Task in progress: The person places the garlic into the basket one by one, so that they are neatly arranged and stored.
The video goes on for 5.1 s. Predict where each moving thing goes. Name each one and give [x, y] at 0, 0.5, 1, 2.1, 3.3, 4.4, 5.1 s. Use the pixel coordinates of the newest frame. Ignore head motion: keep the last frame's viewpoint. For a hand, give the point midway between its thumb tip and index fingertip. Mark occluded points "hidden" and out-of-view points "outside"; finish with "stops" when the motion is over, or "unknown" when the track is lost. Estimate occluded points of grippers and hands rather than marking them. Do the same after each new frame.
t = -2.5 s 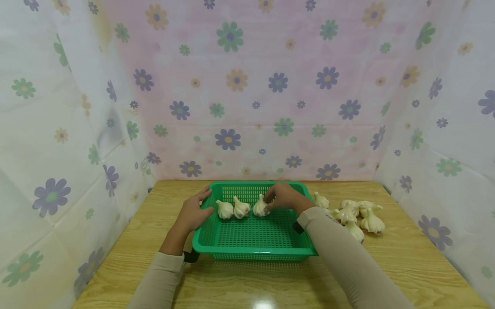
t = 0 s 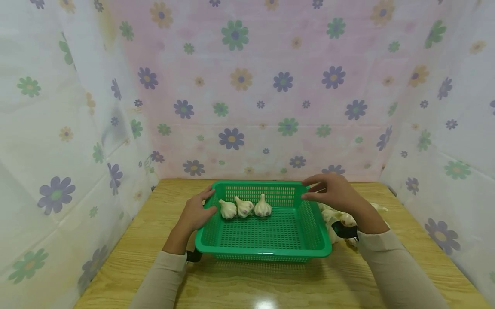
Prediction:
white garlic bulb: [377, 226] [377, 226] [377, 226] [377, 226] [377, 223] [381, 220] [377, 210]
right hand: [307, 192] [334, 191] [361, 193] [390, 217] [386, 226] [389, 222] [385, 211]

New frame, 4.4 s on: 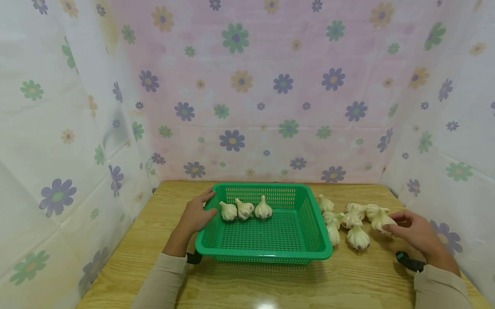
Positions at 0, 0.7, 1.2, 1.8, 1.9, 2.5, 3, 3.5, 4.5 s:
white garlic bulb: [382, 221] [378, 212] [365, 199] [349, 185] [345, 184] [325, 182] [305, 184] [294, 189] [283, 203]
right hand: [391, 224] [386, 213] [371, 199] [353, 184] [350, 183] [329, 180] [311, 182] [299, 185] [287, 197]

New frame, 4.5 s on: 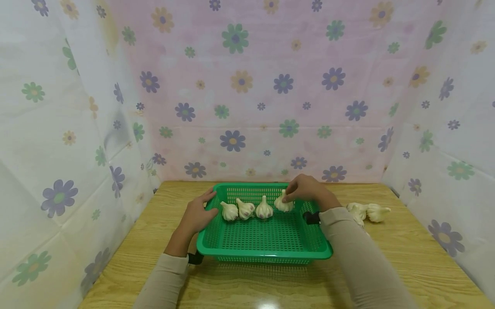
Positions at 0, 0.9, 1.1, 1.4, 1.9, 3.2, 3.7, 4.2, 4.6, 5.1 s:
right hand: [288, 197] [286, 204] [286, 204] [286, 205] [286, 207] [291, 192] [305, 189] [325, 188] [349, 188] [372, 188]

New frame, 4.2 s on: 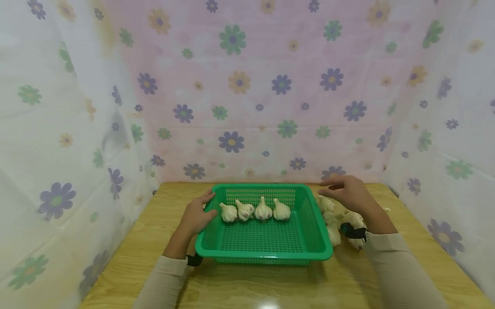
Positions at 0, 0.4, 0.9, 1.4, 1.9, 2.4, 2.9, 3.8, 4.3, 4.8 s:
right hand: [324, 189] [348, 188] [371, 189] [390, 194] [395, 201] [390, 208] [384, 210] [392, 210] [394, 210] [396, 205]

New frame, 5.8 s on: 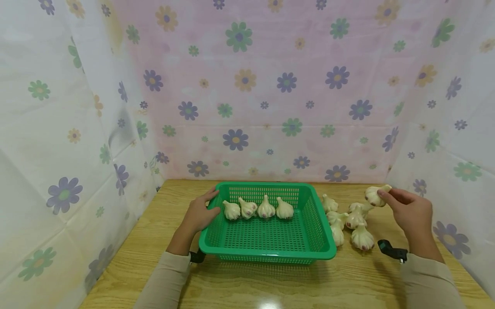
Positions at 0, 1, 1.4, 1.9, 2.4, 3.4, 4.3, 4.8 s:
white garlic bulb: [376, 196] [341, 185] [324, 182] [298, 183] [277, 188] [247, 205] [235, 218] [231, 224]
right hand: [390, 192] [354, 181] [334, 177] [306, 178] [281, 183] [246, 200] [240, 216] [234, 222]

